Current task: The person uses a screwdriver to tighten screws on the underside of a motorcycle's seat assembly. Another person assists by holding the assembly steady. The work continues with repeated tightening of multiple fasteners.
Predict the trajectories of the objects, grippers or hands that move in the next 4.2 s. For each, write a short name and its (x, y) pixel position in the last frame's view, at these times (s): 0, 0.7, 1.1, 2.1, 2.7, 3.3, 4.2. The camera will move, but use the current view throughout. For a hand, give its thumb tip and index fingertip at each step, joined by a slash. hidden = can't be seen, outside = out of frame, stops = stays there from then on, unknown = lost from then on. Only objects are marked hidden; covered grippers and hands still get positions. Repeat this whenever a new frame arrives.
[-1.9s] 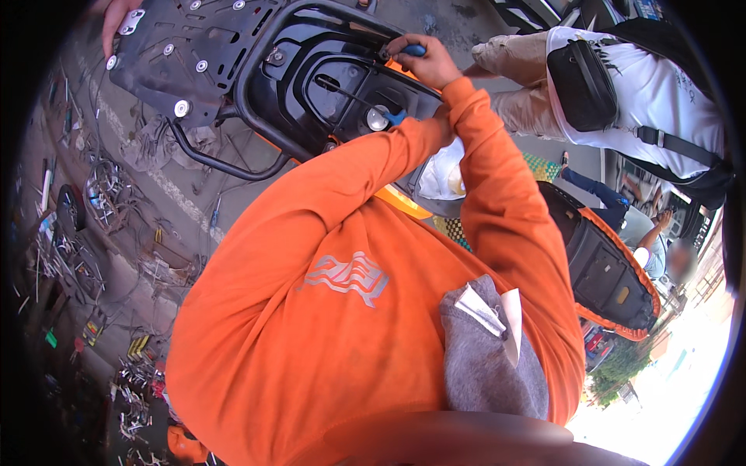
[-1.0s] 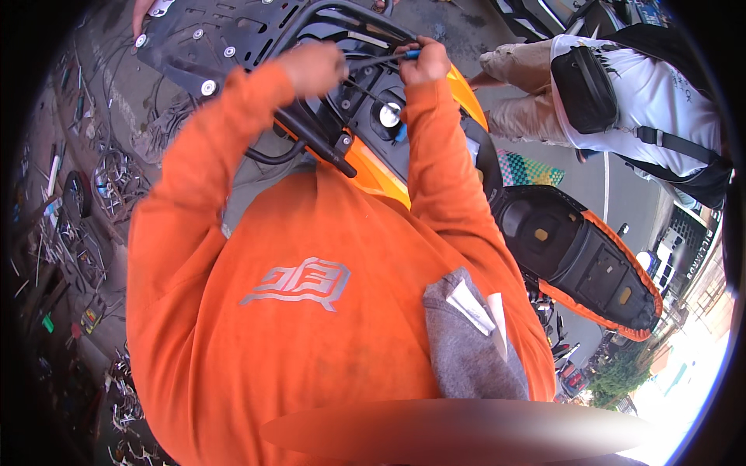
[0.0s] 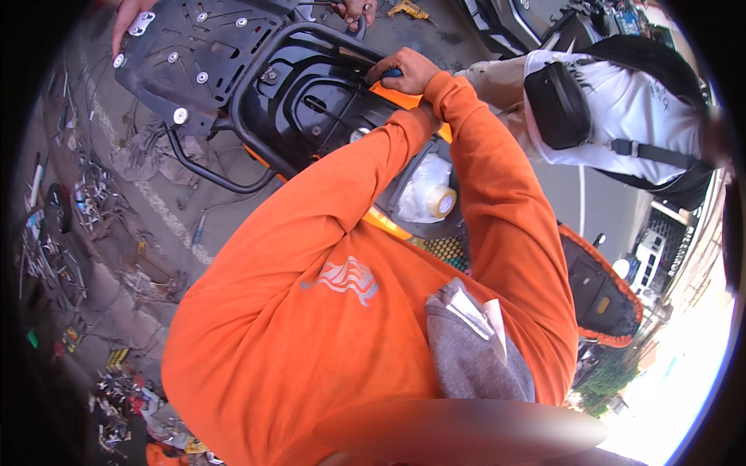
blue T-handle hex wrench: (394, 73) (382, 76) (391, 76) (392, 82) (386, 85) (404, 88) (391, 70)
left hand: (456, 111)/(453, 107) (359, 131)/(346, 144) (358, 154)/(353, 165) (453, 127)/(456, 114) (378, 148)/(376, 158) (404, 162)/(400, 163) (450, 126)/(458, 117)
right hand: (383, 81)/(374, 79) (371, 65)/(377, 70) (378, 63)/(381, 67) (375, 83)/(371, 76) (371, 72)/(383, 69) (385, 69)/(384, 70) (371, 83)/(366, 79)

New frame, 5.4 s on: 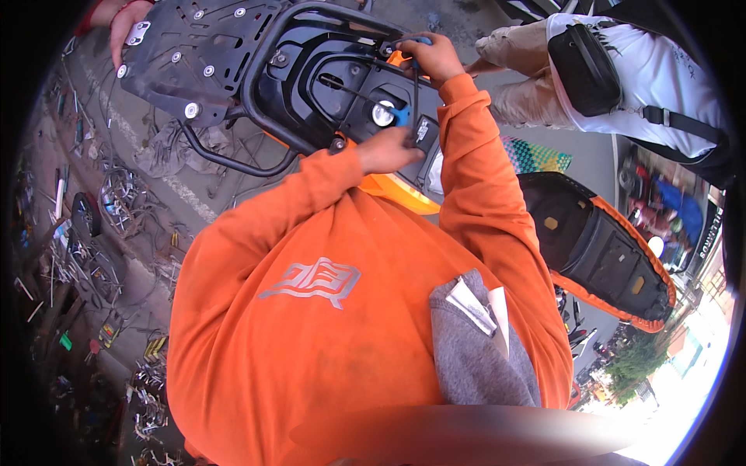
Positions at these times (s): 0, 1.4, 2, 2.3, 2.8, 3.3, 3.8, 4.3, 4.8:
blue T-handle hex wrench: (416, 65) (412, 47) (387, 61) (380, 67) (396, 51) (416, 54) (410, 53) (410, 50) (391, 63)
left hand: (420, 155)/(414, 139) (477, 14)/(479, 14) (393, 115)/(392, 123) (348, 99)/(342, 108) (342, 135)/(341, 133) (462, 101)/(463, 96) (477, 86)/(478, 87) (453, 116)/(453, 125) (354, 115)/(347, 140)
right hand: (397, 47)/(395, 42) (405, 55)/(387, 47) (386, 29)/(385, 35) (403, 24)/(389, 32) (384, 32)/(389, 33) (398, 57)/(400, 45) (394, 59)/(390, 48) (388, 49)/(396, 35) (388, 34)/(399, 45)

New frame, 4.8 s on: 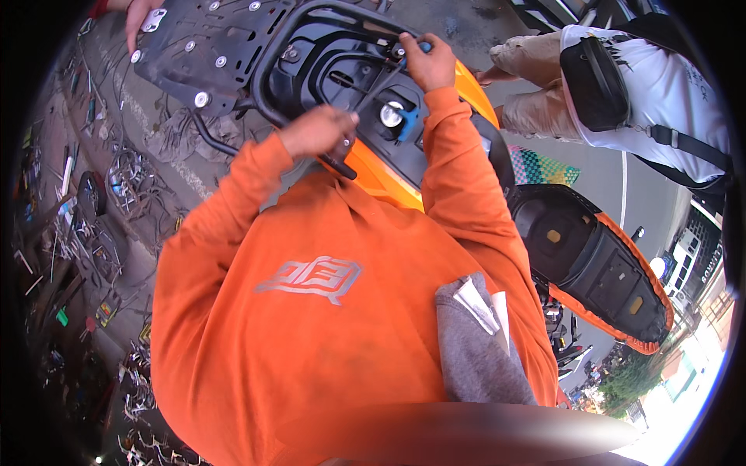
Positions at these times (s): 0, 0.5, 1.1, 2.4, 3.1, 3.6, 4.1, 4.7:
blue T-handle hex wrench: (402, 65) (432, 56) (408, 58) (403, 49) (427, 59) (414, 50) (408, 54) (385, 65)
left hand: (362, 114)/(354, 138) (449, 137)/(443, 127) (476, 111)/(472, 107) (374, 137)/(372, 138) (459, 126)/(455, 115) (490, 98)/(485, 90) (478, 111)/(476, 106) (355, 115)/(337, 132)
right hand: (401, 36)/(412, 47) (414, 56)/(415, 47) (396, 59)/(391, 54) (391, 30)/(396, 43) (403, 54)/(403, 49) (400, 60)/(394, 53) (393, 58)/(393, 47) (381, 38)/(387, 50)

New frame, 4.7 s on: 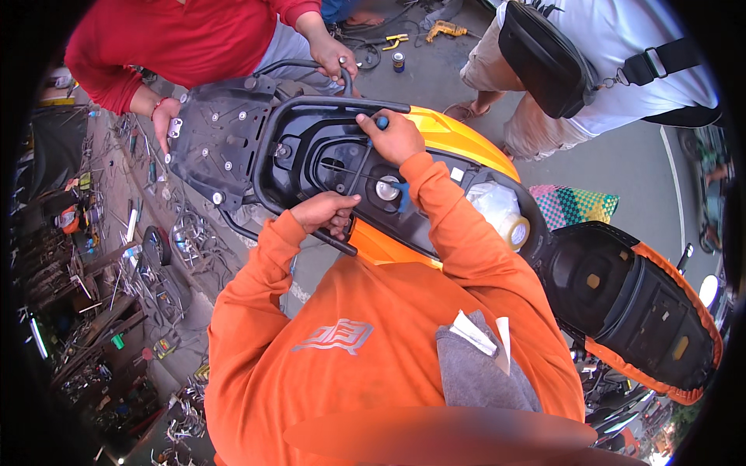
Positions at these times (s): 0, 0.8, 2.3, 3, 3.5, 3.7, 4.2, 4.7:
blue T-handle hex wrench: (372, 142) (373, 147) (380, 144) (401, 124) (414, 124) (413, 122) (409, 118) (412, 116)
left hand: (354, 195)/(338, 213) (357, 213)/(351, 199) (358, 209)/(353, 190) (410, 223)/(412, 218) (466, 173)/(468, 161) (473, 148)/(478, 143) (466, 117)/(476, 115) (480, 116)/(491, 116)
right hand: (359, 119)/(375, 125) (363, 120)/(374, 127) (366, 123)/(376, 127) (381, 123)/(384, 120) (390, 136)/(391, 122) (396, 132)/(391, 121) stops

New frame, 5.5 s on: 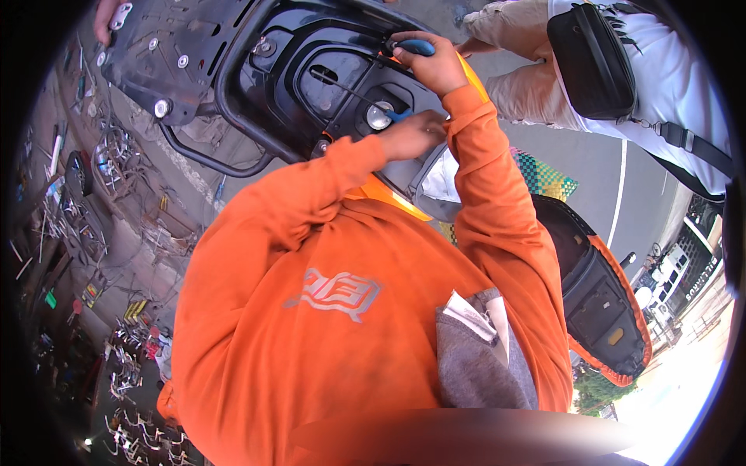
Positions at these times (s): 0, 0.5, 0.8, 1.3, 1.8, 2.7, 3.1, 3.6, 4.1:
blue T-handle hex wrench: (417, 49) (405, 45) (412, 56) (425, 72) (427, 46) (419, 70) (429, 76) (385, 41) (421, 71)
left hand: (445, 132)/(446, 124) outside (355, 3)/outside outside (462, 122)/(474, 124) (432, 114)/(439, 125) (453, 121)/(460, 131) (331, 60)/(310, 69) (422, 134)/(411, 140)
right hand: (390, 52)/(391, 39) (384, 47)/(382, 42) (400, 63)/(398, 43) (424, 22)/(418, 15) (402, 30)/(399, 10) (407, 21)/(404, 15) (406, 24)/(405, 7) (414, 28)/(444, 25) (410, 36)/(429, 31)

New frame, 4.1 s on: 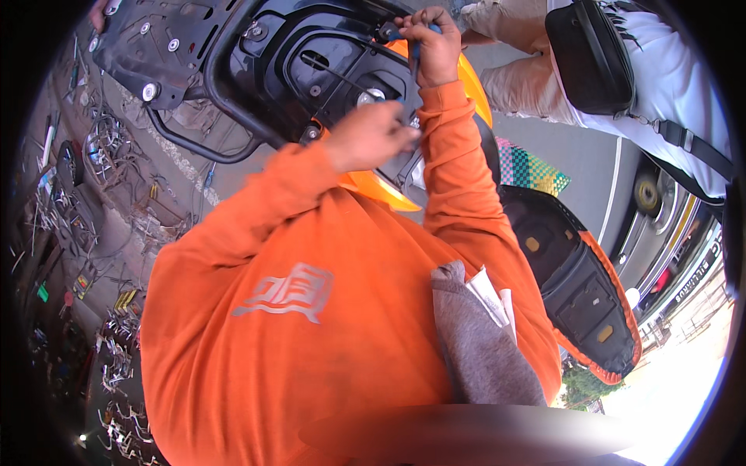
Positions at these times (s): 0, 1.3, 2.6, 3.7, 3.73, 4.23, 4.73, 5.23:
blue T-handle hex wrench: (414, 58) (429, 37) (369, 45) (364, 12) (363, 13) (432, 59) (432, 54) (424, 26)
left hand: (413, 122)/(401, 128) (469, 109)/(479, 108) (339, 63)/(290, 82) outside outside (390, 134)/(380, 124) (465, 122)/(463, 114) (479, 100)/(478, 89)
right hand: (405, 22)/(425, 18) (387, 35)/(398, 26) (416, 2)/(434, 5) outside/(402, 9) outside/(404, 9) (434, 16)/(436, 11) (403, 17)/(391, 13) (395, 13)/outside

